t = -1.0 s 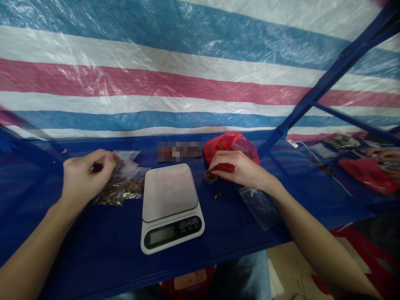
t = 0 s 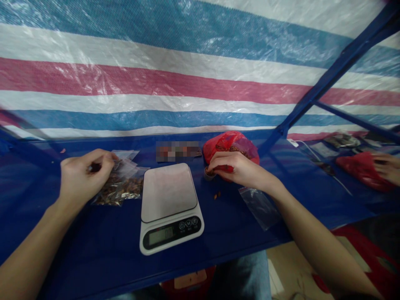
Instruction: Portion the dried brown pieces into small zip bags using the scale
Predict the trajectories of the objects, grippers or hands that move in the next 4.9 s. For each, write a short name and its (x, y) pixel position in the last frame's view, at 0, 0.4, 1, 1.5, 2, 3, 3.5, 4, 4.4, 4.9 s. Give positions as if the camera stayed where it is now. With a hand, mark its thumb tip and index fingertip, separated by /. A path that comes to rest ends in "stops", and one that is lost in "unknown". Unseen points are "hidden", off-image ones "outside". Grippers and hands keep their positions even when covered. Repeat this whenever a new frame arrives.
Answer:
small clear plastic cup: (209, 174) (209, 174) (209, 174) (209, 174) (209, 174) (209, 174) (206, 174) (198, 168) (172, 186) (187, 182)
left hand: (110, 154)/(114, 160) (110, 155)/(115, 161) (109, 155)/(114, 160) (110, 154)/(115, 160) (110, 155)/(115, 161) (108, 156)/(113, 163) (108, 155)/(114, 162) (110, 156)/(114, 164) (110, 156)/(114, 163) (139, 168)/(148, 165)
right hand: (213, 171)/(209, 176) (212, 170)/(208, 173) (217, 172)/(216, 174) (214, 199)/(217, 204) (231, 151)/(228, 149) (214, 250)/(212, 255) (215, 185)/(210, 182) (196, 173)/(189, 152) (171, 194)/(157, 171) (194, 170)/(191, 161)

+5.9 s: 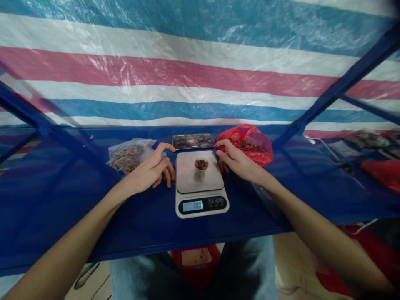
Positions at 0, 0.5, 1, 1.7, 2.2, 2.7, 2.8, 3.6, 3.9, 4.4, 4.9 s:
small clear plastic cup: (201, 168) (201, 168) (201, 168) (201, 168) (201, 168) (201, 168) (202, 168) (196, 154) (190, 154) (180, 145) (243, 164)
small clear zip bag: (266, 198) (266, 198) (247, 146) (195, 118) (193, 134) (175, 152) (175, 152) (182, 156) (181, 155) (174, 150) (174, 152)
left hand: (174, 158)/(174, 152) (168, 147)/(167, 143) (221, 157)/(227, 117) (195, 118)/(203, 114) (186, 125)/(191, 123) (177, 148)/(181, 142) (178, 148)/(181, 143) (183, 154)/(187, 148) (184, 156)/(186, 149) (192, 151)/(188, 143) (179, 133)/(176, 139)
right hand: (215, 151)/(213, 149) (262, 181)/(259, 180) (267, 127)/(260, 137) (201, 114)/(189, 119) (198, 127)/(179, 134) (203, 172)/(202, 152) (202, 173)/(201, 154) (196, 163)/(194, 150) (190, 160)/(189, 151) (196, 143)/(172, 144) (246, 161)/(238, 159)

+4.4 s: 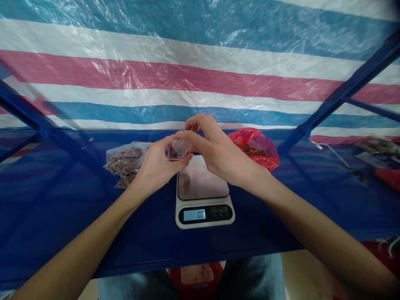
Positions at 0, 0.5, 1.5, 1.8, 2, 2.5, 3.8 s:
small clear plastic cup: (180, 148) (248, 170) hidden hidden hidden hidden (243, 180)
small clear zip bag: (174, 153) (173, 156) (190, 164) (198, 165) (198, 167) (201, 173) (155, 138)
left hand: (193, 154)/(189, 147) (179, 135)/(176, 142) (192, 144)/(185, 146) (193, 146)/(191, 155) (191, 145)/(191, 155) (204, 154)/(195, 167) (141, 100)/(151, 123)
right hand: (197, 146)/(172, 146) (251, 166)/(243, 165) (197, 146)/(204, 161) (204, 147)/(210, 158) (207, 147)/(213, 158) (202, 153)/(205, 163) (248, 117)/(231, 132)

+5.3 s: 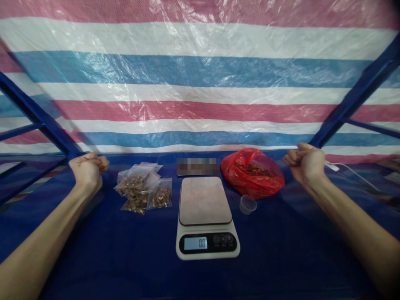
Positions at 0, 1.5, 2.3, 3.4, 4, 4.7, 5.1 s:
left hand: (104, 161)/(88, 167) (115, 156)/(111, 153) (116, 153)/(112, 153) (122, 161)/(127, 155) (123, 161)/(129, 158) (119, 164)/(124, 158) (118, 164)/(123, 158)
right hand: (292, 156)/(310, 157) (287, 144)/(285, 145) (284, 147)/(284, 150) (286, 147)/(287, 151) (281, 148)/(276, 151) (276, 151)/(274, 153) (278, 151)/(270, 152)

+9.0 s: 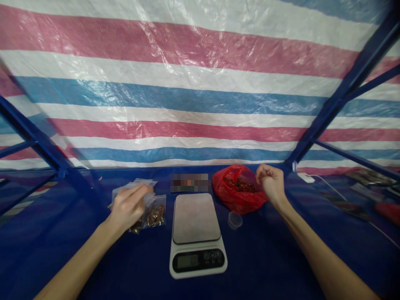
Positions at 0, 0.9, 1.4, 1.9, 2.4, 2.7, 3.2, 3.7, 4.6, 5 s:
small clear zip bag of brown pieces: (156, 213) (156, 213) (156, 213) (164, 209) (162, 198) (160, 195) (159, 196) (159, 198) (188, 161) (194, 172)
left hand: (137, 194)/(151, 195) (161, 201)/(160, 195) (160, 198)/(163, 201) (161, 193)/(169, 187) (161, 188)/(160, 197) (160, 191)/(160, 194) (156, 194)/(155, 199) (162, 191)/(155, 200) (198, 158)/(192, 162) (195, 162)/(194, 167)
right hand: (261, 179)/(258, 180) (247, 182)/(236, 171) (245, 181)/(235, 177) (242, 183)/(233, 184) (244, 183)/(235, 184) (242, 184)/(232, 186) (247, 183)/(237, 183) (245, 181)/(235, 183) (188, 152)/(192, 161) (197, 159)/(198, 163)

